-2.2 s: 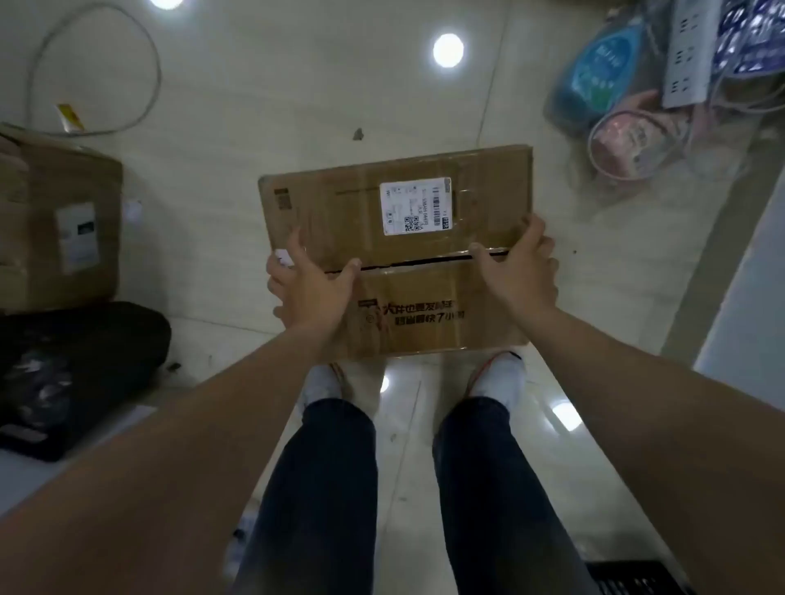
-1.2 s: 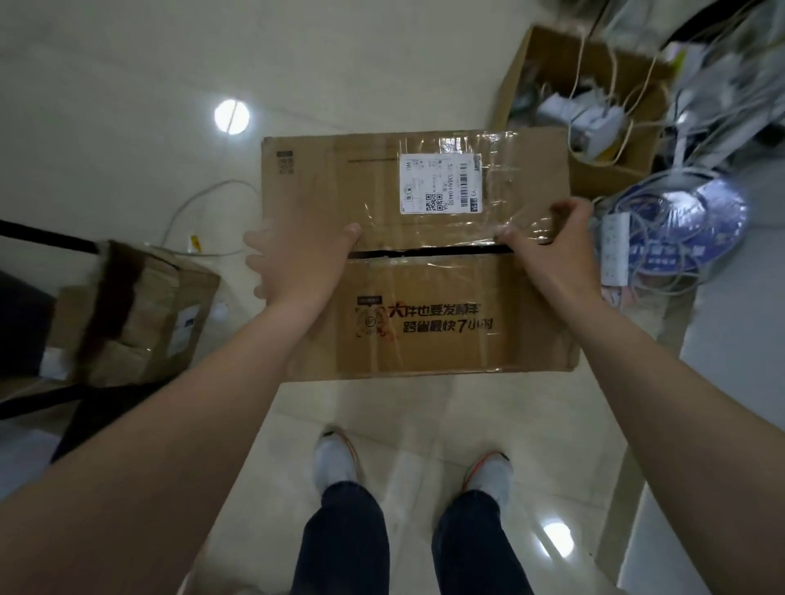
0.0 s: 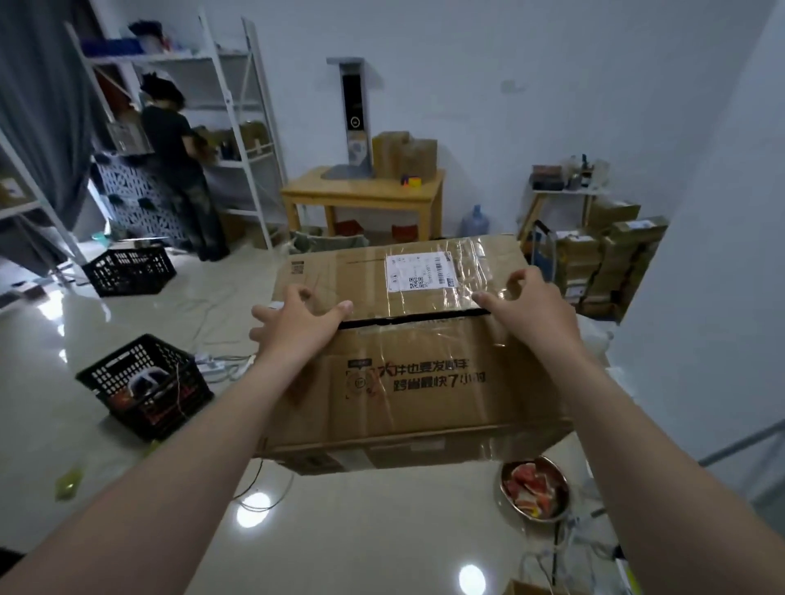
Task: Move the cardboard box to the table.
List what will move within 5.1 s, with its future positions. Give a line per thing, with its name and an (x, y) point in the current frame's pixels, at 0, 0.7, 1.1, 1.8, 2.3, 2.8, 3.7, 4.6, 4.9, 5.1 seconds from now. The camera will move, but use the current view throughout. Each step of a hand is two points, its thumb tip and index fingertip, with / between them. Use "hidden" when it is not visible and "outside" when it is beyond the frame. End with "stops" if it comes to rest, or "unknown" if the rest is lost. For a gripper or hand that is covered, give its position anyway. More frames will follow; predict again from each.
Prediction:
cardboard box with white shipping label: (415, 350) (403, 259) (420, 230) (424, 182) (414, 168) (419, 159) (379, 158) (345, 155) stops
left hand: (348, 299)/(307, 294) (369, 224)/(351, 229) (393, 201)/(380, 206) (402, 162)/(391, 167) (398, 149)/(389, 156) (404, 143)/(396, 148) (365, 146)/(360, 149) (336, 141)/(330, 145) (332, 146)/(328, 148) (333, 149)/(330, 151)
right hand: (474, 289)/(510, 275) (437, 217)/(454, 223) (447, 199)/(463, 202) (442, 157)/(452, 162) (430, 149)/(439, 155) (432, 138)/(438, 144) (390, 143)/(396, 147) (359, 145)/(363, 148) (355, 147)/(360, 150) (356, 151)/(360, 154)

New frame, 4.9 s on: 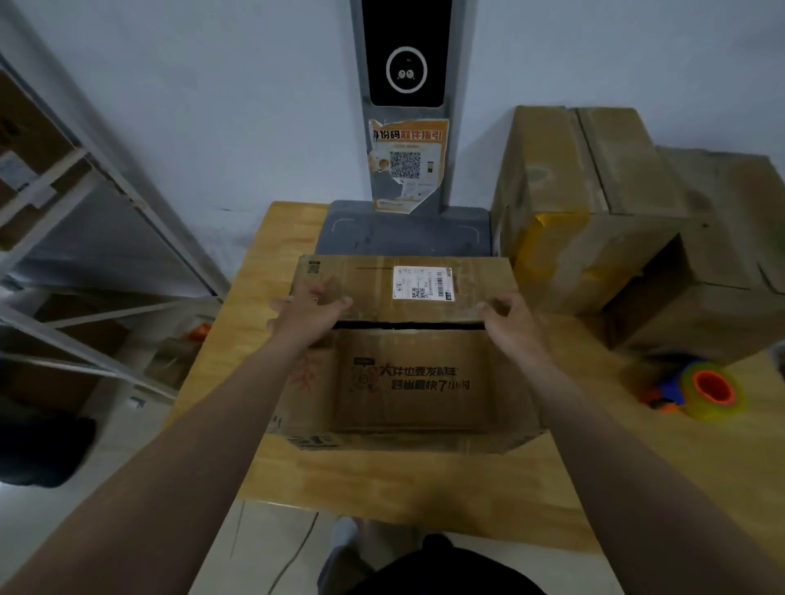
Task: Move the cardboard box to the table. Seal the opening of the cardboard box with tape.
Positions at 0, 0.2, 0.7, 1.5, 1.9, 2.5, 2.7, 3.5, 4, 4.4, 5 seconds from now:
cardboard box with white shipping label: (406, 347) (406, 353) (536, 388) (588, 391) (600, 399) (596, 405) stops
blue and orange tape dispenser with tape roll: (699, 391) (699, 391) (699, 391) (684, 394) (680, 394) (751, 363) (760, 320) (681, 285) (620, 311) (602, 320) (586, 358)
left hand: (350, 296)/(325, 290) (352, 305)/(333, 295) (491, 344)/(457, 327) (701, 355)/(664, 333) (735, 359)/(692, 330) (741, 341)/(709, 344) (752, 298)/(760, 327) (642, 270)/(643, 293) (563, 309)/(569, 303) (523, 300)/(527, 312) (457, 353)/(454, 367)
right hand: (479, 300)/(493, 295) (480, 317)/(496, 313) (608, 356)/(629, 352) (730, 368)/(716, 361) (745, 391)/(738, 362) outside outside (752, 309)/outside (685, 335)/(679, 268) (672, 340)/(655, 289) (641, 370)/(622, 333)

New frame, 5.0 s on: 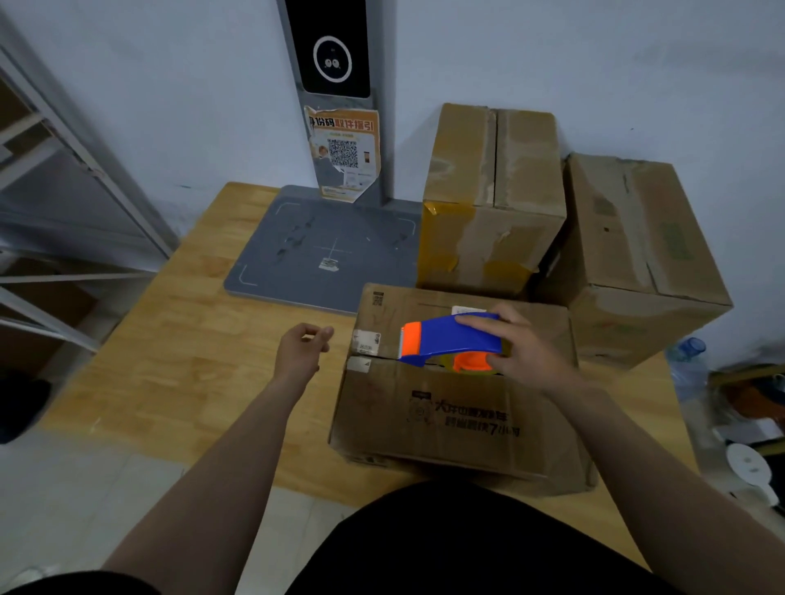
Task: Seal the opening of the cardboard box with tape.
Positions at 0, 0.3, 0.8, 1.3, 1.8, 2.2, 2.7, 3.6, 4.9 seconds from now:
cardboard box with white shipping label: (460, 388) (460, 388) (460, 388) (460, 388) (462, 387) (462, 386) (462, 387) (471, 386) (428, 384)
blue and orange tape dispenser with tape roll: (456, 341) (443, 347) (439, 348) (440, 349) (442, 351) (443, 352) (448, 351) (507, 362) (475, 366)
left hand: (329, 325)/(326, 338) (325, 331)/(321, 343) (345, 347)/(344, 358) (336, 325)/(345, 342) (355, 341)/(363, 350) (355, 337)/(356, 353) (354, 338)/(357, 352) (407, 364)/(384, 336) (381, 348)/(341, 335)
right hand: (484, 350)/(459, 312) (470, 357)/(444, 319) (459, 359)/(440, 325) (458, 362)/(439, 327) (467, 363)/(443, 329) (468, 362)/(446, 325) (474, 365)/(449, 326) (528, 375)/(511, 333) (501, 382)/(480, 340)

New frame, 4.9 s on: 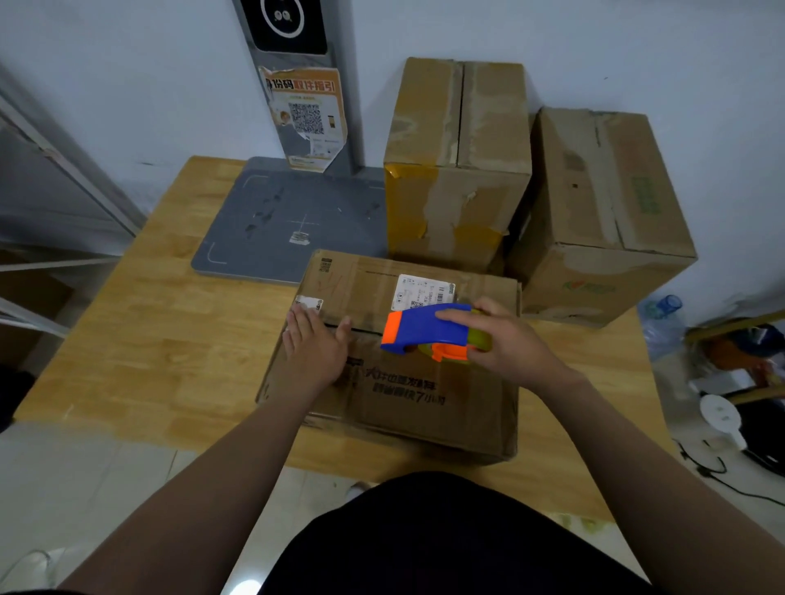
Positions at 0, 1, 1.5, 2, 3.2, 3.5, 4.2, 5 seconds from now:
cardboard box with white shipping label: (395, 352) (394, 347) (391, 345) (363, 347) (357, 344) (356, 344) (356, 343) (369, 345)
blue and orange tape dispenser with tape roll: (437, 331) (480, 333) (470, 335) (438, 334) (488, 346) (488, 348) (490, 348) (551, 354)
left hand: (346, 318)/(306, 308) (367, 329)/(334, 305) (406, 356)/(384, 322) (323, 318)/(290, 300) (318, 305)/(289, 295) (399, 352)/(386, 324) (472, 387)/(411, 332) (465, 374)/(422, 328)
right hand: (464, 346)/(440, 305) (509, 348)/(486, 306) (498, 347)/(468, 310) (459, 345)/(437, 308) (514, 363)/(491, 323) (513, 362)/(489, 325) (517, 364)/(492, 324) (580, 374)/(565, 333)

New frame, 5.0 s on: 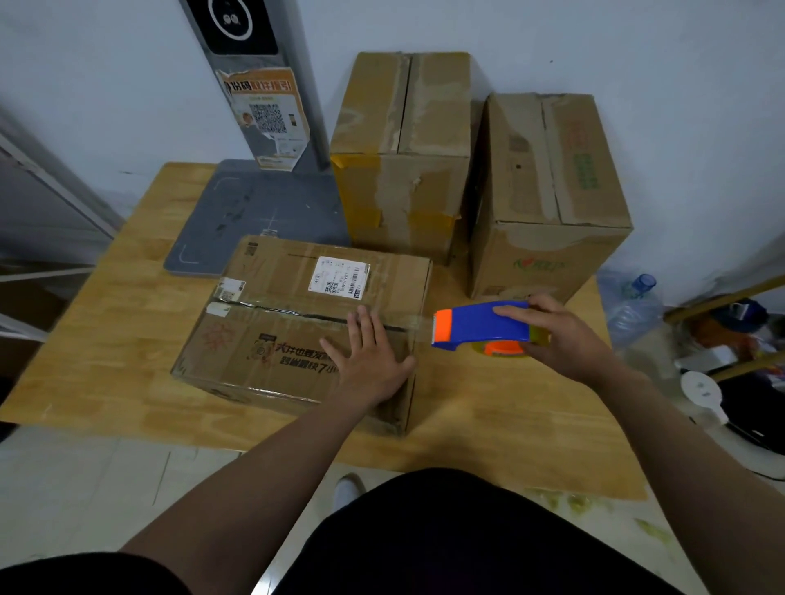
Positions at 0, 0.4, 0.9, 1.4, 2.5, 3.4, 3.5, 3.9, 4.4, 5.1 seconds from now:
cardboard box with white shipping label: (312, 326) (314, 324) (319, 326) (321, 326) (334, 319) (311, 322) (309, 320) (311, 323) stops
blue and orange tape dispenser with tape roll: (488, 328) (484, 328) (523, 329) (489, 338) (507, 384) (511, 368) stops
left hand: (411, 352)/(371, 311) (420, 337)/(407, 305) (419, 335)/(408, 304) (399, 358)/(431, 326) (402, 358)/(448, 311) (346, 335)/(347, 304) (329, 329)/(328, 299) (274, 326)/(268, 299) (280, 335)/(282, 306) (268, 324)/(222, 276)
right hand: (517, 346)/(497, 305) (508, 344)/(489, 307) (555, 352)/(540, 309) (504, 343)/(484, 309) (534, 369)/(510, 349) (394, 331)/(407, 327) (392, 328)/(409, 325) (409, 333)/(412, 343) (309, 337)/(339, 314) (373, 333)/(427, 306)

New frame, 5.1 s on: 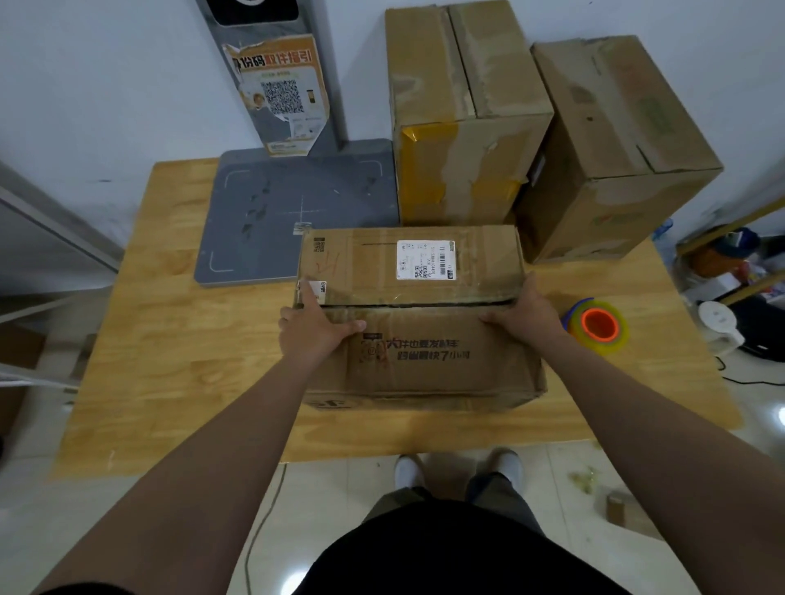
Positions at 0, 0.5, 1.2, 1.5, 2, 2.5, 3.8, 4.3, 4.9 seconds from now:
cardboard box with white shipping label: (415, 313) (401, 333) (462, 402) (497, 384) (517, 331) (508, 315) (522, 281) (527, 275) (560, 291)
blue and orange tape dispenser with tape roll: (596, 325) (596, 325) (596, 325) (596, 325) (596, 325) (596, 325) (605, 322) (581, 331) (648, 291)
left hand: (367, 322)/(301, 279) (476, 379)/(439, 338) (514, 517)/(512, 430) (477, 490)/(509, 443) (476, 441)/(500, 403) (505, 374)/(453, 315) (591, 298)/(579, 272) (590, 279)/(588, 274) (623, 274)/(621, 287)
right hand: (480, 313)/(525, 277) (505, 308)/(506, 314) (546, 403)/(536, 402) (573, 417)/(560, 406) (574, 368)/(565, 359) (569, 339)/(555, 349) (636, 314)/(622, 294) (618, 318)/(606, 298) (714, 298)/(713, 266)

